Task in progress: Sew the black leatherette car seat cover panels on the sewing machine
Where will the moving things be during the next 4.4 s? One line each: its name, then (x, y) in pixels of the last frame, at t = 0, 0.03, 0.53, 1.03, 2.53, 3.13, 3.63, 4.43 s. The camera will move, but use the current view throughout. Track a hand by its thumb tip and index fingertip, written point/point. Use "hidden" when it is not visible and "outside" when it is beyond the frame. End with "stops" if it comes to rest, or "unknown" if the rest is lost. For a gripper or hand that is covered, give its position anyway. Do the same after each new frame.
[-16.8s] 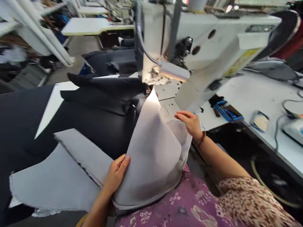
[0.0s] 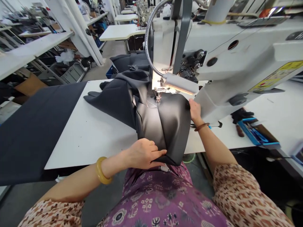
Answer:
black leatherette seat cover with grey backing: (144, 113) (144, 113) (142, 113) (139, 109) (137, 111) (136, 110) (128, 116) (126, 119)
left hand: (165, 172)/(163, 154) (165, 169)/(165, 155) (161, 163)/(156, 160) (156, 120)/(156, 106) (149, 102)/(154, 103) (150, 98)/(154, 98) (139, 112)/(137, 110) (164, 134)/(159, 138)
right hand: (190, 101)/(191, 109) (188, 100)/(191, 108) (167, 115)/(165, 117) (169, 116)/(166, 118) (169, 106)/(163, 109) (167, 103)/(163, 107) (170, 129)/(163, 130) (175, 132)/(172, 130)

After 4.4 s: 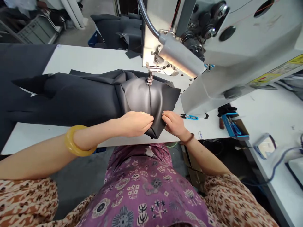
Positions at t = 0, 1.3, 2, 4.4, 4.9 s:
black leatherette seat cover with grey backing: (107, 102) (110, 93) (108, 98) (106, 89) (108, 97)
left hand: (151, 123)/(145, 127) (169, 66)/(148, 89) (145, 130)/(140, 126) (130, 100)/(137, 104) (137, 93)/(140, 89)
right hand: (163, 121)/(160, 119) (160, 104)/(164, 103) (162, 132)/(163, 135) (162, 97)/(154, 102) unknown

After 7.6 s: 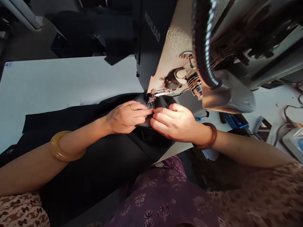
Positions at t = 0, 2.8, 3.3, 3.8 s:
black leatherette seat cover with grey backing: (104, 145) (98, 158) (98, 150) (98, 143)
left hand: (140, 118)/(144, 121) (136, 125)/(146, 116) unknown

